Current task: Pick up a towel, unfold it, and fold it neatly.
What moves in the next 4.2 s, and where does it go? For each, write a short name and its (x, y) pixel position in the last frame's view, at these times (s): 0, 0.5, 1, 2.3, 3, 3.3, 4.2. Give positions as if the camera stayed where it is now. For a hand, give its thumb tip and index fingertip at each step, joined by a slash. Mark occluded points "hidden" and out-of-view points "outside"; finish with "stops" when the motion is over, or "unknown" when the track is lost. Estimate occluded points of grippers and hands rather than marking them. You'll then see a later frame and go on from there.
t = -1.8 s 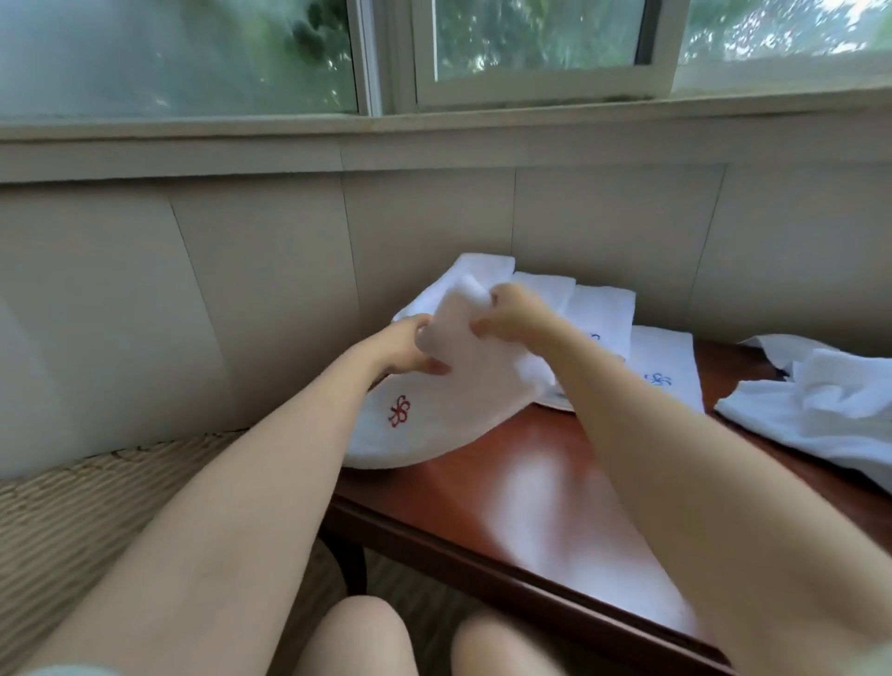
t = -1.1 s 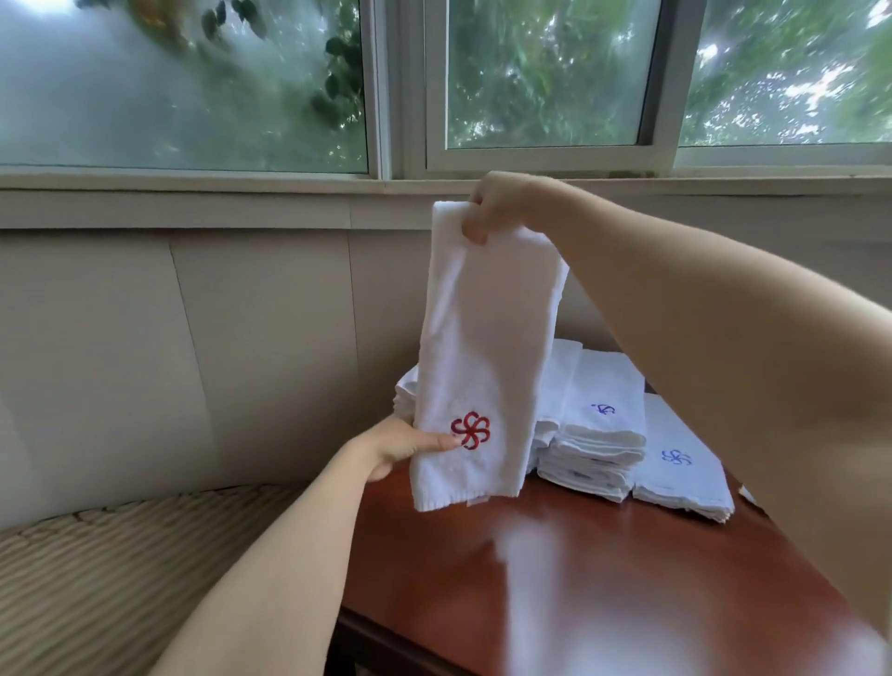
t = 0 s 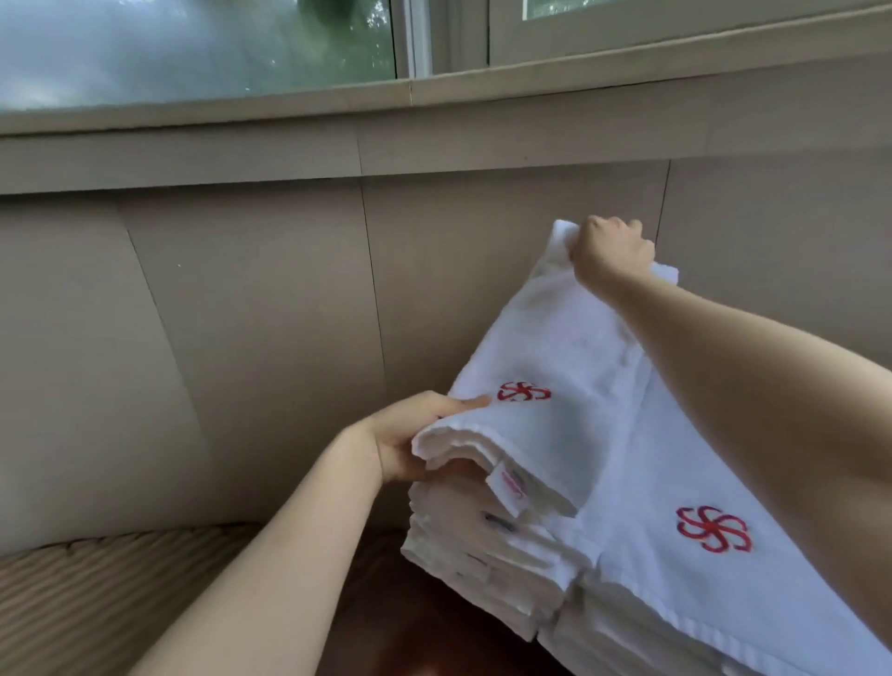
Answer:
white towel with red flower emblem: (546, 365) (552, 402) (574, 386) hidden (573, 399) stops
left hand: (487, 413)/(504, 431) (518, 429)/(482, 446) (484, 423)/(458, 394) unknown
right hand: (596, 247)/(595, 234) (563, 314)/(563, 297) (552, 412)/(556, 424) unknown

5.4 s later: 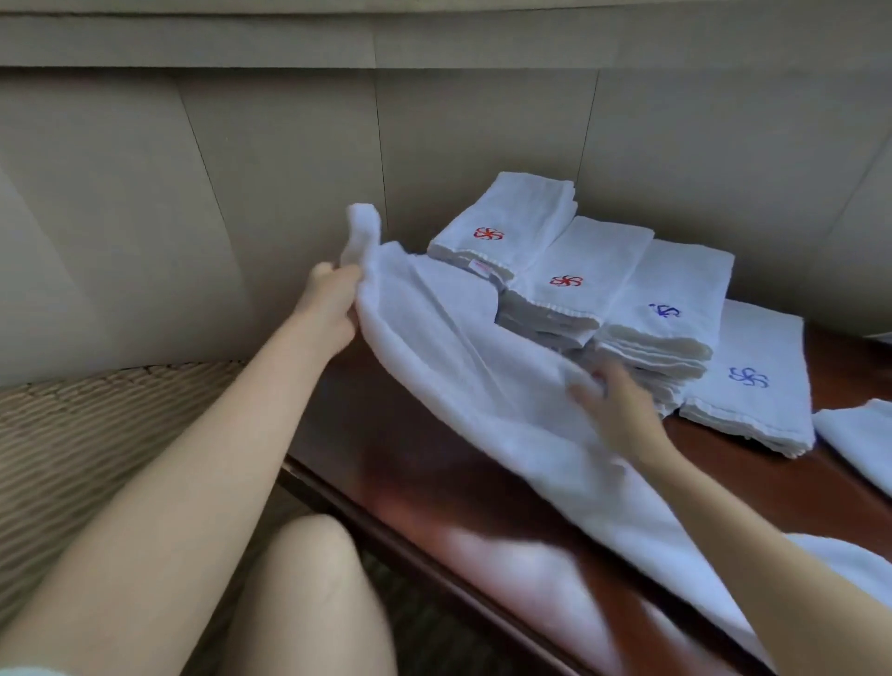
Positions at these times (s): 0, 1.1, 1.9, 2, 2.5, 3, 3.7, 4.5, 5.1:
white towel with blue flower emblem: (544, 425) (581, 481) (651, 518) (655, 523) (610, 500) (576, 475) (583, 507) (602, 535) (669, 493)
left hand: (370, 271)/(363, 271) (524, 452)/(507, 472) (749, 626)/(757, 637) (723, 572)/(736, 574) (510, 432)/(502, 396) (367, 407)/(360, 377) (343, 444)/(381, 430) (675, 473)/(695, 447) (688, 421)/(696, 414)
right hand: (569, 392)/(580, 383) (713, 627)/(700, 539) outside outside (615, 486)/(612, 450) (461, 446)/(464, 419) (415, 544)/(430, 465) (839, 531)/(850, 493) outside

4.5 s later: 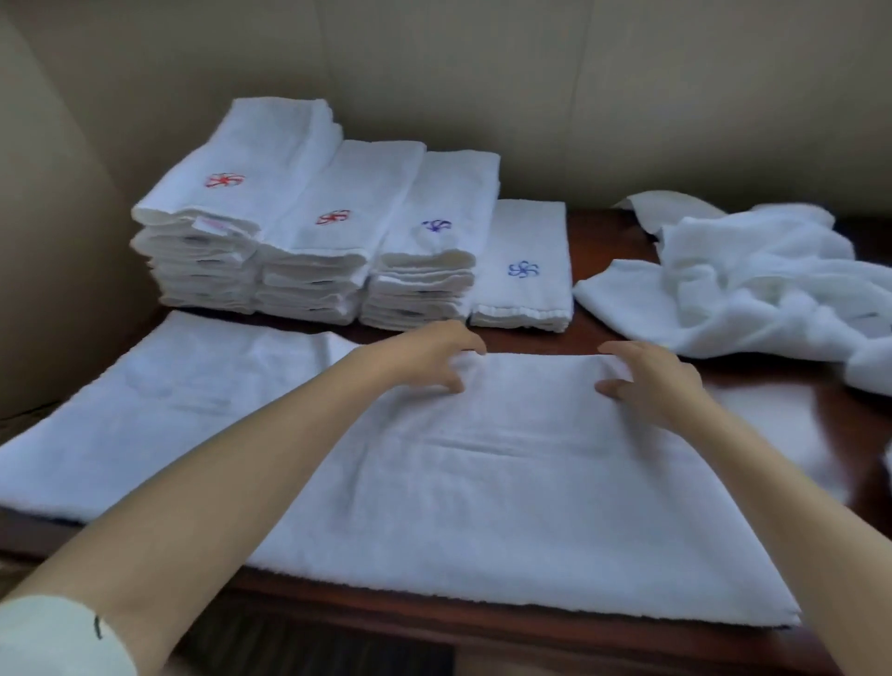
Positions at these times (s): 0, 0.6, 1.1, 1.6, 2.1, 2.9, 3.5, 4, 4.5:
white towel with blue flower emblem: (411, 467) (444, 410) (386, 443) (399, 453) (387, 444) (355, 453) (363, 451) (384, 451) (385, 459)
left hand: (466, 382)/(481, 351) (463, 330)/(467, 321) (464, 481)/(469, 482) (340, 391)/(344, 396) (205, 361)/(202, 369) (67, 448)/(59, 435) (64, 448)/(7, 453) (367, 483)/(380, 439) (318, 482)/(343, 476)
right hand: (595, 381)/(600, 346) (704, 357)/(695, 347) (749, 505)/(721, 473) (433, 418)/(417, 398) (263, 403)/(270, 386) (208, 460)/(182, 442) (182, 512)/(204, 456) (395, 500)/(379, 461) (436, 476)/(422, 469)

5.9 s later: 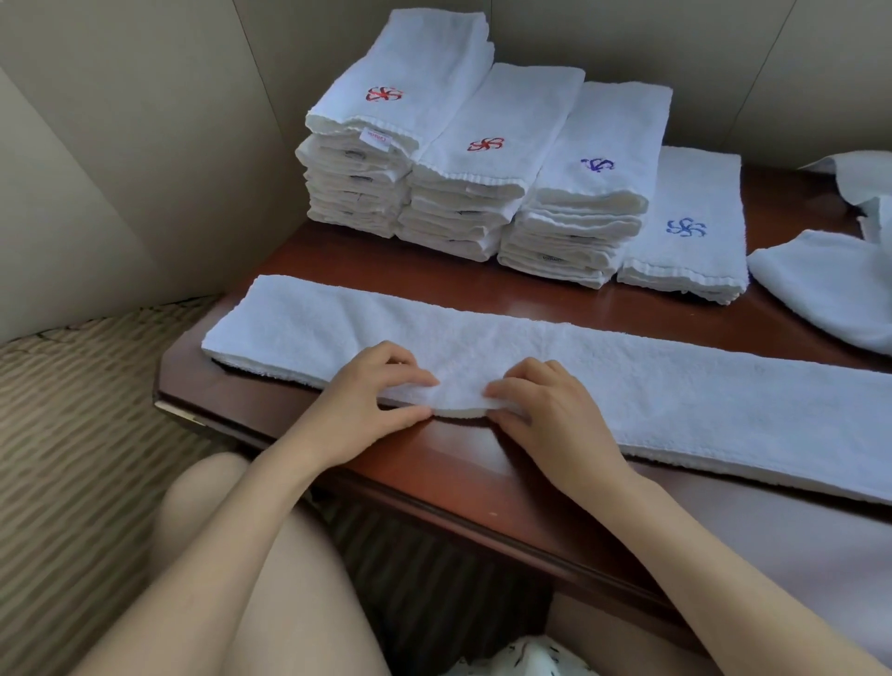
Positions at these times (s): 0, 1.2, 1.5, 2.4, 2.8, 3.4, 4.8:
white towel with blue flower emblem: (530, 374) (571, 384) (571, 384) (483, 371) (487, 366) (800, 390) (741, 413)
left hand: (430, 403)/(439, 379) (711, 398)/(696, 342) (493, 347)/(468, 303) (246, 325)/(203, 338) (338, 222)/(341, 226) (715, 321)/(698, 285) (598, 344)/(526, 330)
right hand: (494, 416)/(488, 398) (788, 383)/(806, 343) (759, 400)/(772, 367) (390, 338)/(365, 320) (398, 178)/(369, 231) outside (888, 420)/outside

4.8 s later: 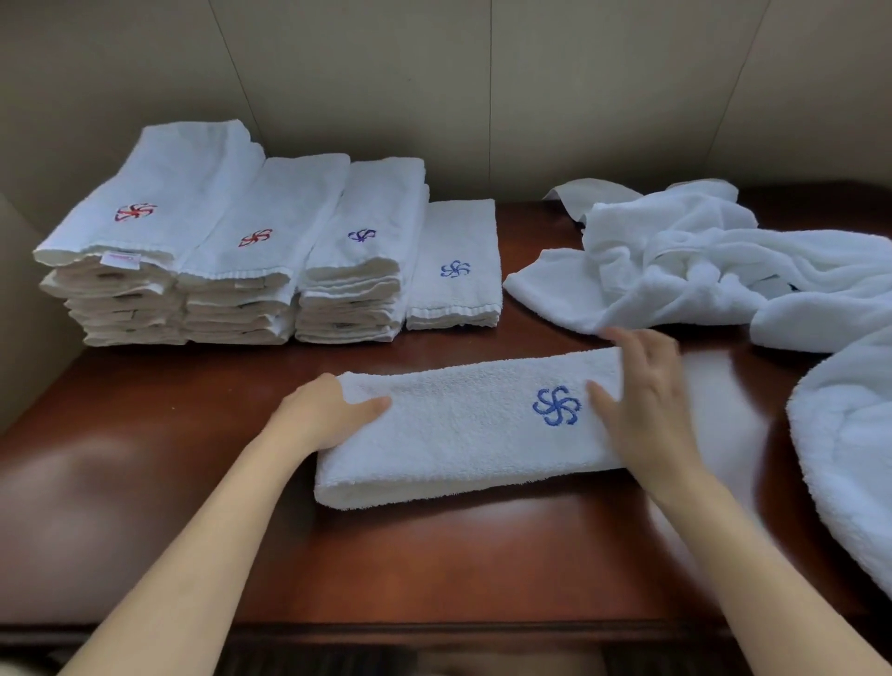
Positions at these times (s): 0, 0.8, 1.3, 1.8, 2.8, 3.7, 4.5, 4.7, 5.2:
white towel with blue flower emblem: (481, 425) (396, 194) (483, 152) (467, 223) (460, 234) stops
plain white towel: (676, 283) (676, 283) (676, 283) (676, 283) (676, 283) (718, 361) (307, 435) (201, 527) (284, 543)
left hand: (385, 394)/(331, 397) (355, 200)/(315, 157) (474, 276)/(465, 261) (444, 286)/(445, 282) (440, 283)/(439, 280) (486, 368)/(485, 395) (51, 422)/(37, 422) (30, 425)/outside (370, 461)/(356, 395)
right hand: (596, 391)/(611, 335) (393, 57)/(384, 46) (499, 31)/(493, 30) (482, 148)/(482, 153) (455, 219)/(457, 209) (620, 339)/(626, 354) (373, 435)/(378, 397) (304, 487)/(331, 439) (443, 510)/(434, 432)

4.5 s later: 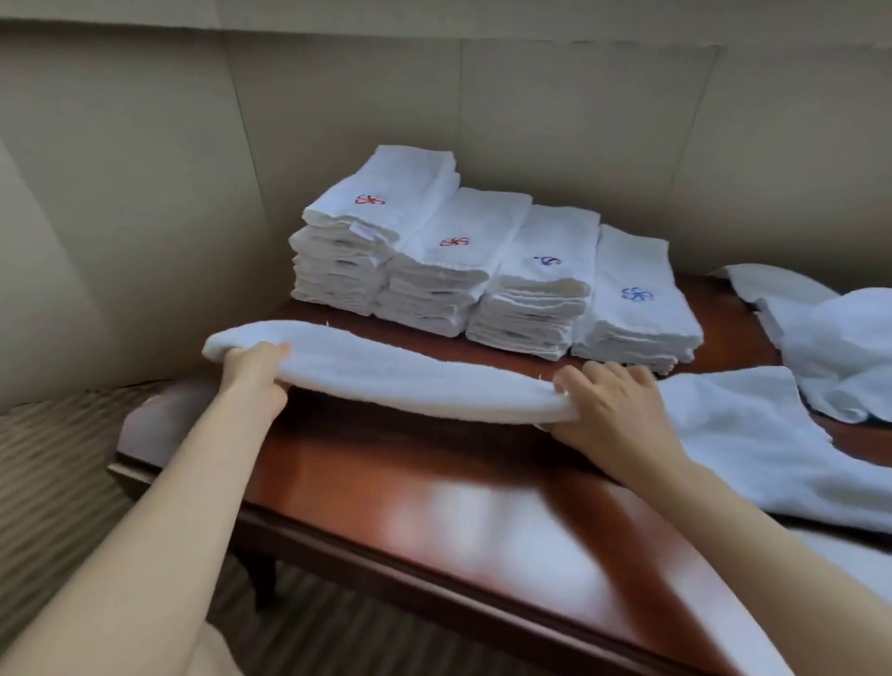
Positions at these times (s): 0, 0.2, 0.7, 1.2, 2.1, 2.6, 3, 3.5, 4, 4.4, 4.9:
plain white towel: (544, 400) (515, 429) (555, 458) (585, 409) (586, 467) (560, 464) (563, 445) (576, 455) (556, 436) (518, 403) (549, 255)
left hand: (282, 342)/(264, 340) (278, 336)/(240, 301) (564, 455)/(542, 394) (542, 392)/(549, 412) (601, 450)/(583, 412) (576, 431)/(547, 413) (577, 444)/(555, 406) (572, 442)/(568, 381) (483, 394)/(496, 385) (369, 337)/(375, 332) (333, 199)/(354, 174)
right hand: (545, 438)/(563, 402) (487, 461)/(513, 426) (629, 531)/(609, 455) (716, 467)/(737, 447) (694, 505)/(709, 497) (803, 468)/(825, 441) (693, 454)/(702, 415) (748, 502)/(736, 479) (848, 436)/(819, 438) (800, 413)/(780, 409) (863, 274)/(849, 266)

